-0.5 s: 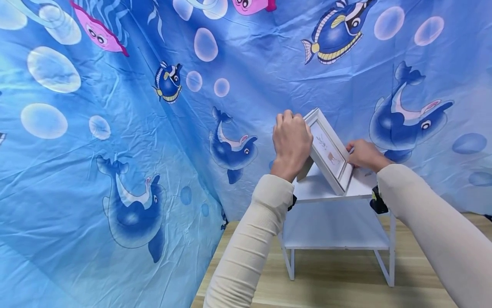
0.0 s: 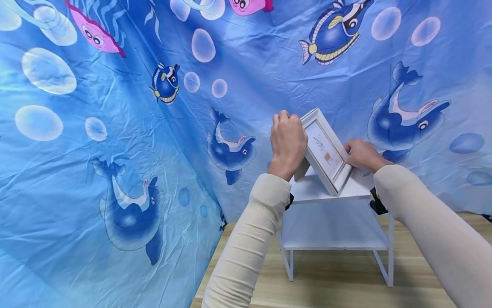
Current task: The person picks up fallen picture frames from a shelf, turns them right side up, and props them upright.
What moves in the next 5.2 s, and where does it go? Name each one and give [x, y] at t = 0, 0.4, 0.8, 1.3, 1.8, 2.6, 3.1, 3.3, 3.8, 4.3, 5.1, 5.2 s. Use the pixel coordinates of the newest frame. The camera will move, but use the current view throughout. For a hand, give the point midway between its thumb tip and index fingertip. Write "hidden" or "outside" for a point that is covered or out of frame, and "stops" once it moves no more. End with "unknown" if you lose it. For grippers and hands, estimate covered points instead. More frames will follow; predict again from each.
left hand: [296, 126] [292, 127] [289, 128] [287, 126] [287, 124] [286, 121] stops
right hand: [347, 157] [347, 158] [347, 159] [349, 161] [350, 162] [353, 166] [353, 167] [353, 168] [351, 168] [350, 171] [347, 172] [346, 172]

